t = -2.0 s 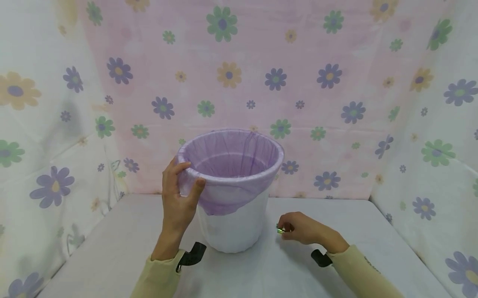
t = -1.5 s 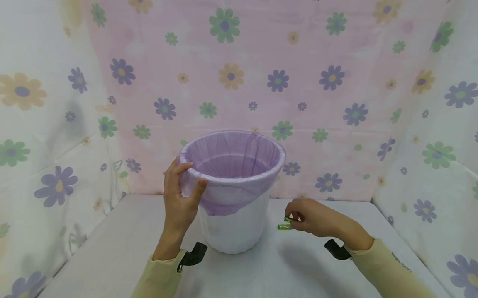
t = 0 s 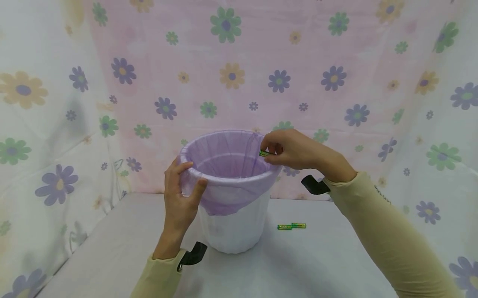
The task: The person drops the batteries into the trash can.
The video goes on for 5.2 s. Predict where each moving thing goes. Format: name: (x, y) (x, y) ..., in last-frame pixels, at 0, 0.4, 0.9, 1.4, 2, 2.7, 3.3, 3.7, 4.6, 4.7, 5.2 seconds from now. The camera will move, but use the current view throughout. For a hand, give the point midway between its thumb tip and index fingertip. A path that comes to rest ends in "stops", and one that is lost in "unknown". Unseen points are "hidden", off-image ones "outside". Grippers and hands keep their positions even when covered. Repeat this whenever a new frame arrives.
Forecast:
green and yellow battery: (265, 154) (251, 153) (240, 157) (239, 158) hidden hidden hidden hidden hidden hidden hidden
right hand: (259, 157) (246, 157) (234, 160) (234, 162) (234, 159) (270, 156) (290, 183) (286, 200) (278, 224) stops

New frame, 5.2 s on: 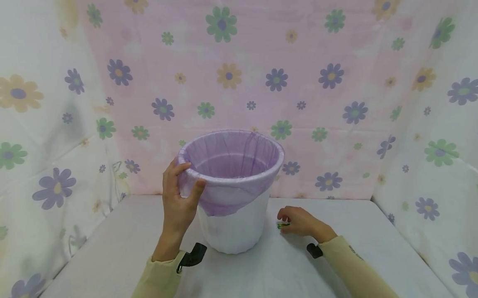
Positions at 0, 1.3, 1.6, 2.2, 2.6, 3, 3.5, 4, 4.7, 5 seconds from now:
green and yellow battery: (283, 225) (282, 224) (283, 221) (289, 208) (294, 187) (287, 165) (263, 152) (244, 153) (235, 159) (236, 161)
right hand: (275, 225) (273, 228) (275, 223) (282, 212) (288, 192) (281, 169) (256, 158) (240, 158) (232, 163) (233, 164)

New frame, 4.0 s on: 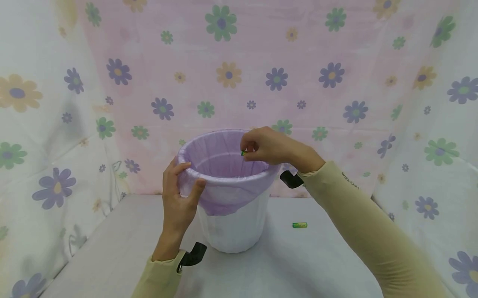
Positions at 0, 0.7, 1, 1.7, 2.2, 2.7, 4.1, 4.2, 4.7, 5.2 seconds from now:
green and yellow battery: (245, 152) (237, 157) (238, 160) hidden hidden hidden hidden hidden hidden hidden
right hand: (240, 157) (233, 162) (233, 164) (233, 162) (254, 153) (286, 159) (291, 217) (291, 219) (292, 225) (291, 229)

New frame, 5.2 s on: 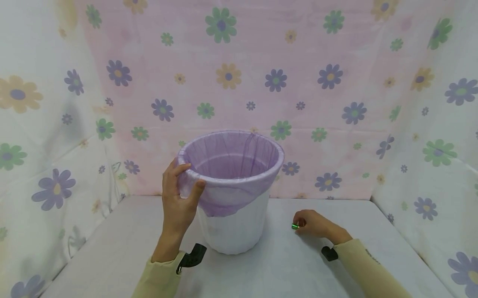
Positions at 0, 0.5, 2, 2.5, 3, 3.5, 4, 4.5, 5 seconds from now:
green and yellow battery: (297, 226) (296, 227) (295, 195) (289, 163) (263, 153) (246, 153) (237, 157) (237, 160) hidden
right hand: (290, 229) (288, 230) (289, 198) (282, 166) (257, 158) (242, 157) (233, 161) stops

